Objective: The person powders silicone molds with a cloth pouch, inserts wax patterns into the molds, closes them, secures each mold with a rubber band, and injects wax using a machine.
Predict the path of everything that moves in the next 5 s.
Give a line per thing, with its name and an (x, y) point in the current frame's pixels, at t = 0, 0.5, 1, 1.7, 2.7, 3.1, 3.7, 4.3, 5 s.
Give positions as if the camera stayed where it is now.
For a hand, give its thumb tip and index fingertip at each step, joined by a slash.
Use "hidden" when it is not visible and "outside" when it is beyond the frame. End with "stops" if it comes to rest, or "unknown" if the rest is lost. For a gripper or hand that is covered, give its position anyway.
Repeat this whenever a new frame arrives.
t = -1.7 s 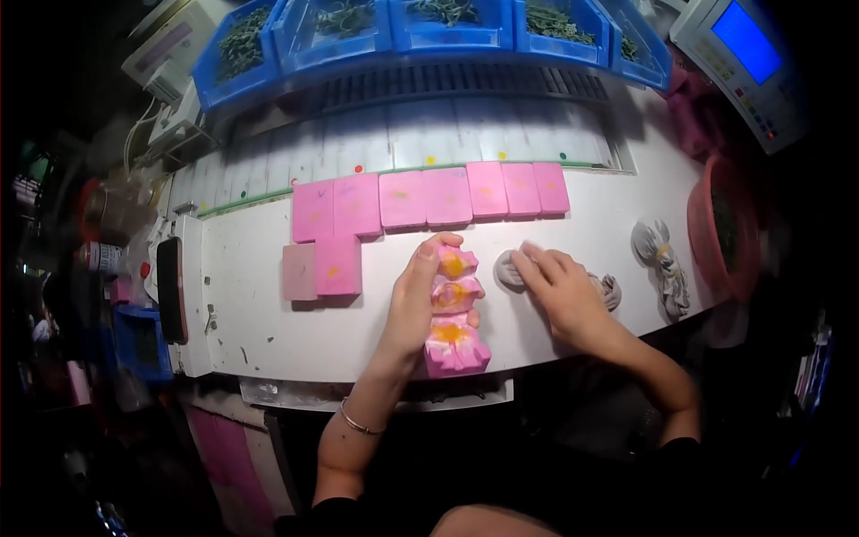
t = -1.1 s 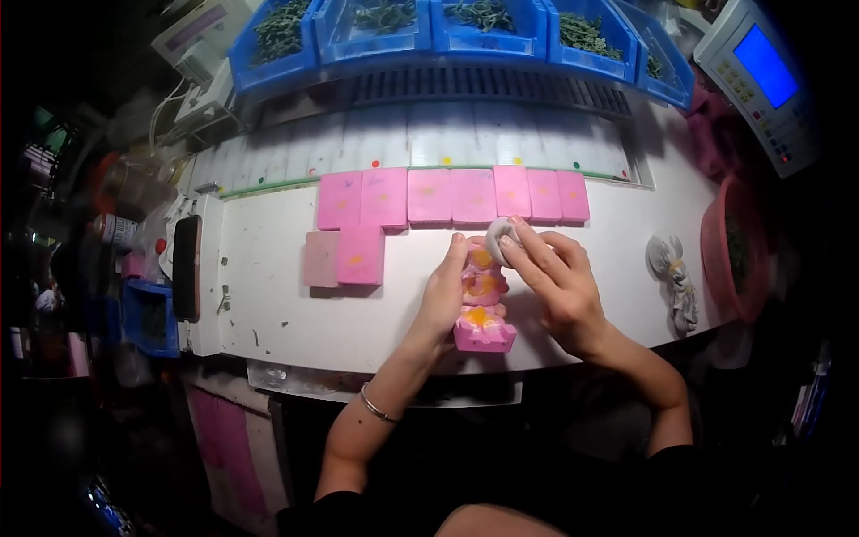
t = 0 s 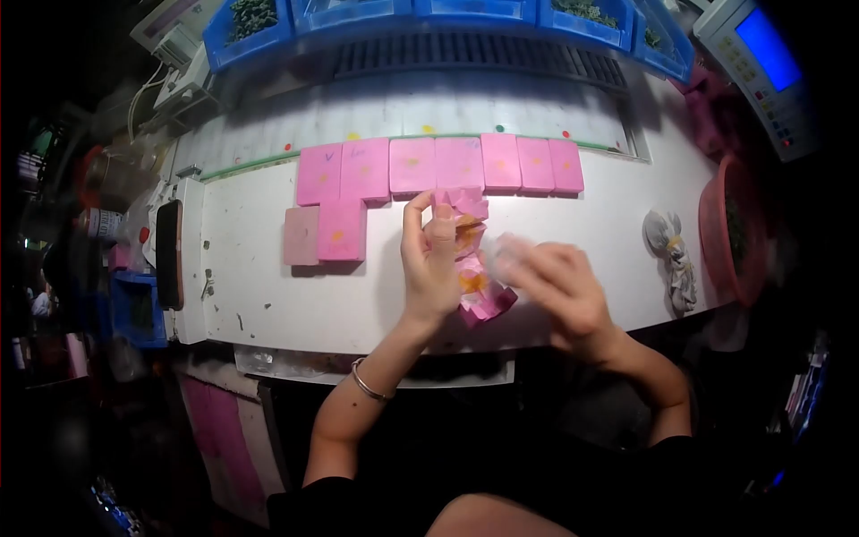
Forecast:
pink silicone mold: (472, 255) (487, 259) (471, 261) (473, 265) (196, 125) (197, 123) hidden hidden hidden
pink silicone mold: (341, 231) (341, 231) (341, 231) (341, 231) (341, 231) (338, 233) (392, 244) (434, 250) (416, 233)
tied cloth powder pouch: (502, 255) (490, 291) (506, 265) (528, 277) stops
left hand: (444, 207)/(442, 192) (475, 220)/(460, 202) (448, 212)/(471, 226) (482, 291)/(476, 222) (199, 127)/(182, 129) (205, 127)/(194, 123) (402, 238)/(397, 221) (419, 232)/(459, 238) (360, 188)/(415, 196)
right hand: (532, 302)/(498, 268) (520, 328)/(486, 283) (535, 286)/(508, 251) (482, 292)/(476, 230) (353, 274)/(334, 210) (361, 266)/(337, 206) (391, 289)/(379, 204) (420, 290)/(437, 237) (426, 331)/(402, 319)

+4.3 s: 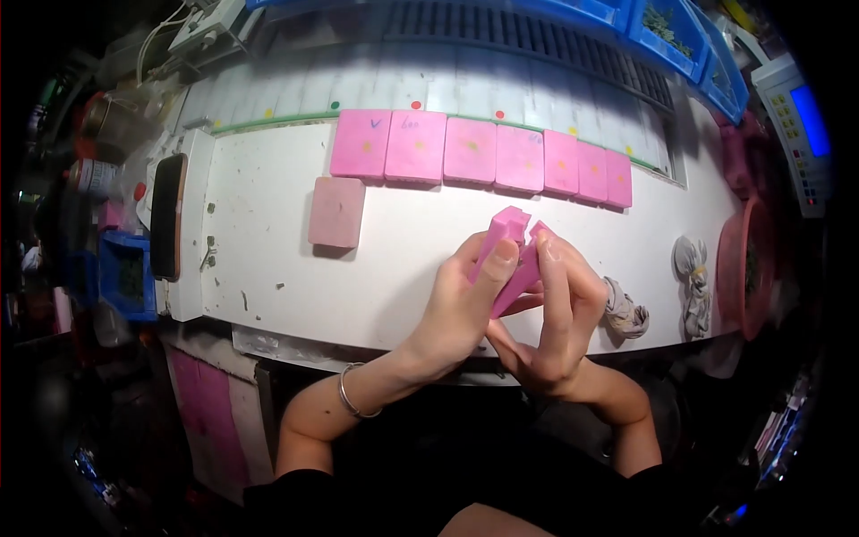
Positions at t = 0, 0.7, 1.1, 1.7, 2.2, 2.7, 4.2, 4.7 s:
pink silicone mold: (510, 255) (485, 230) (483, 216) (486, 219) (491, 218) (497, 220) (524, 330) (545, 360)
green wax ring pattern: hidden (484, 268) (489, 265) (491, 262) (498, 262) (517, 280) (565, 283) (589, 327)
left hand: (509, 235)/(528, 243) (438, 170)/(488, 188) (418, 175)/(475, 177) (460, 169)/(460, 164) (471, 176)/(465, 165) (555, 235)/(472, 164) (569, 323)/(578, 244) (578, 337)/(603, 283)
right hand: (490, 297)/(536, 247) (491, 344)/(474, 332) (523, 307)/(521, 276) (513, 292)/(525, 282) (514, 297)/(525, 277) (528, 287)/(530, 277) (604, 307)/(622, 296) (601, 355)/(644, 349)

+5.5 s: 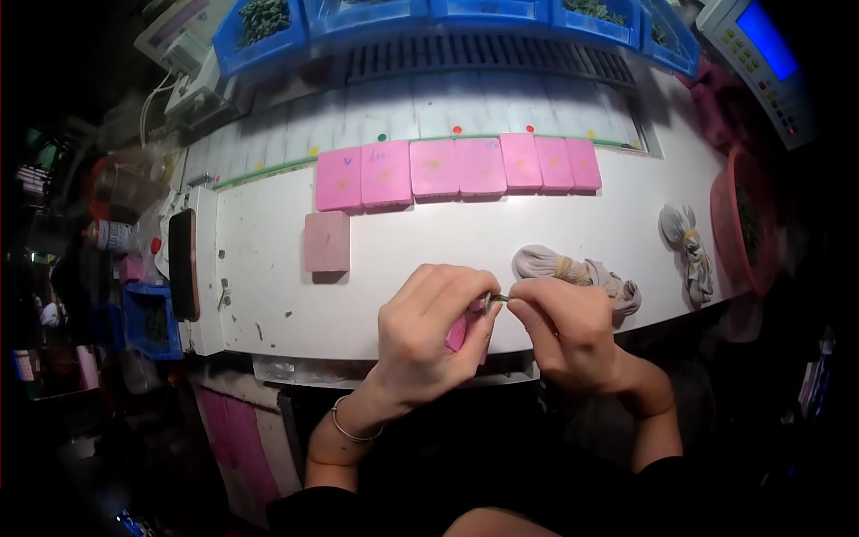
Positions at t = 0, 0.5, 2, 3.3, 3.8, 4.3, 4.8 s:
pink silicone mold: (460, 332) (434, 352) (508, 353) (503, 271) (499, 261) (509, 264) (516, 237)
tied cloth powder pouch: (577, 275) (577, 275) (577, 275) (501, 216) (516, 218) (510, 232) (524, 271)
green wax ring pattern: (491, 297) (451, 325) hidden hidden hidden hidden hidden
left hand: (482, 302)/(489, 287) (456, 332)/(458, 321) (480, 305)/(519, 231) (466, 196)/(499, 200) (472, 193)/(509, 204) (484, 190)/(513, 199) (505, 193)/(497, 193)
right hand: (515, 303)/(516, 297) (483, 338)/(503, 371) (561, 272)/(524, 280) (528, 253)/(508, 218) (542, 254)/(522, 221) (537, 266)/(514, 236) (566, 301)/(527, 269)

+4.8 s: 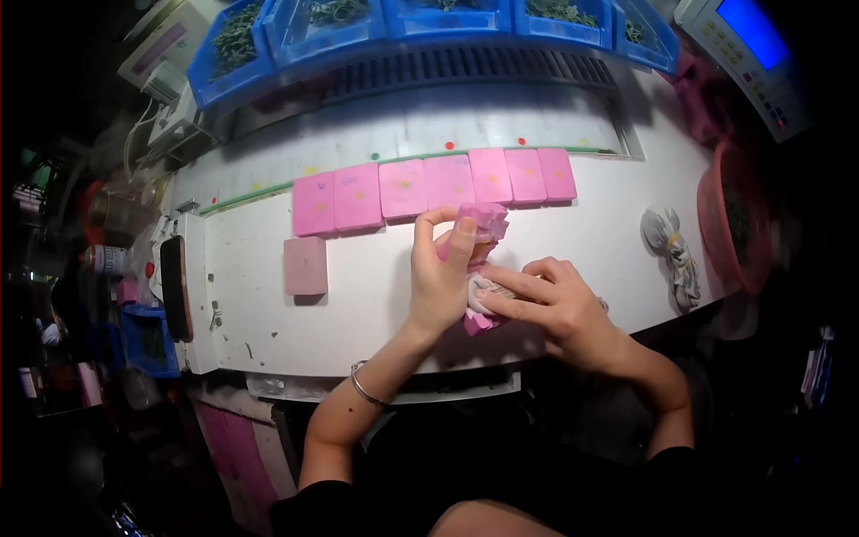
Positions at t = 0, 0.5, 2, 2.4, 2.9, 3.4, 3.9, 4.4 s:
pink silicone mold: (481, 258) (491, 264) (446, 272) (272, 200) (195, 154) hidden hidden hidden
pale pink silicone mold: (305, 266) (305, 266) (305, 266) (305, 266) (305, 266) (320, 263) (412, 280) (419, 270)
tied cloth powder pouch: (489, 291) (515, 262) (508, 288) stops
left hand: (465, 216)/(462, 213) (482, 223)/(468, 213) (458, 295)/(468, 232) (227, 185)/(275, 172) (197, 158)/(185, 158) (335, 276)/(293, 242) (412, 274)/(430, 262) (375, 231)/(436, 228)
right hand: (534, 319)/(489, 291) (553, 306)/(515, 263) (458, 300)/(457, 249) (418, 276)/(401, 235) (407, 303)/(393, 283) (388, 321)/(368, 278) (429, 309)/(413, 247) (427, 304)/(443, 270)

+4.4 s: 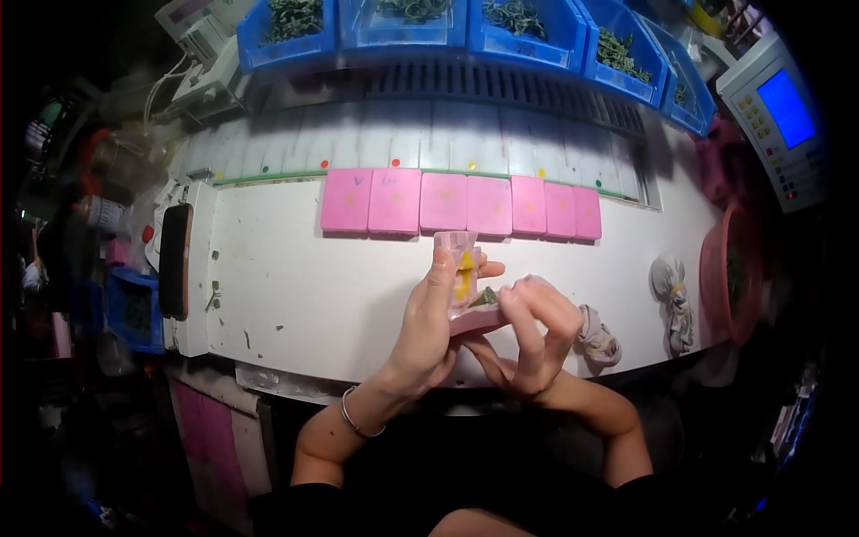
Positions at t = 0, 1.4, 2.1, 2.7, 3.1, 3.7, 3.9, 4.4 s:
pale pink silicone mold: (467, 289) (447, 261) (465, 342) (449, 343) (424, 339) (393, 314) (369, 300) (335, 288)
wide green wax ring pattern: (483, 298) (463, 309) (457, 296) (457, 311) (427, 295) (368, 253) hidden hidden
left hand: (433, 243)/(484, 249) (465, 294)/(416, 210) (475, 311)/(480, 288) (456, 309)/(467, 297) (437, 308)/(449, 286) (391, 258)/(407, 263) (358, 242)/(380, 240) (303, 209)/(366, 207)
right hand: (471, 323)/(502, 293) (474, 319)/(481, 307) (494, 306)/(498, 292) (479, 317)/(475, 326) (472, 329)/(468, 345) (374, 242)/(370, 233) (281, 14)/(288, 29) (314, 278)/(292, 267)

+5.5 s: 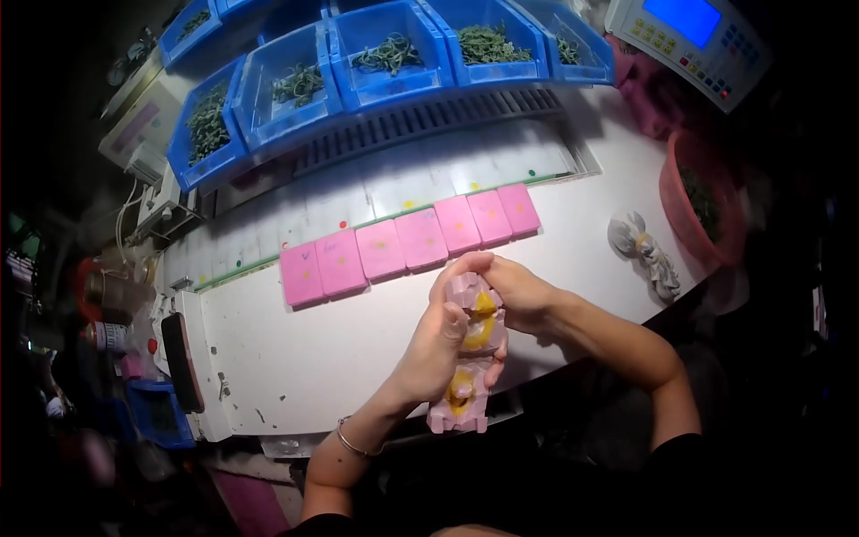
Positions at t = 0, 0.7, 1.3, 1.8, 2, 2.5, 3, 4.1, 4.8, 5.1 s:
pale pink silicone mold: (467, 352) (454, 346) (442, 331) (440, 320) (442, 322) (419, 302) (422, 301) (384, 326) (175, 235) (173, 243)
tied cloth powder pouch: hidden (444, 277) (436, 274) (449, 270) (442, 292) (437, 297) (430, 326) (443, 313) stops
left hand: (451, 299)/(489, 272) (402, 265)/(460, 272) (397, 257)/(444, 258) (399, 259)/(434, 254) (402, 260)/(427, 247) (372, 260)/(404, 241) (385, 262)/(409, 244) (374, 329)/(393, 279) (179, 231)/(174, 241) (184, 257)/(176, 250)
right hand: (465, 261)/(439, 279) (480, 316)/(452, 284) (484, 302)/(454, 272) (483, 303)/(458, 270) (468, 318)/(441, 291) (475, 324)/(437, 293) (470, 343)/(420, 320) (398, 339)/(383, 299) (387, 343)/(370, 326) (374, 360)/(364, 341)

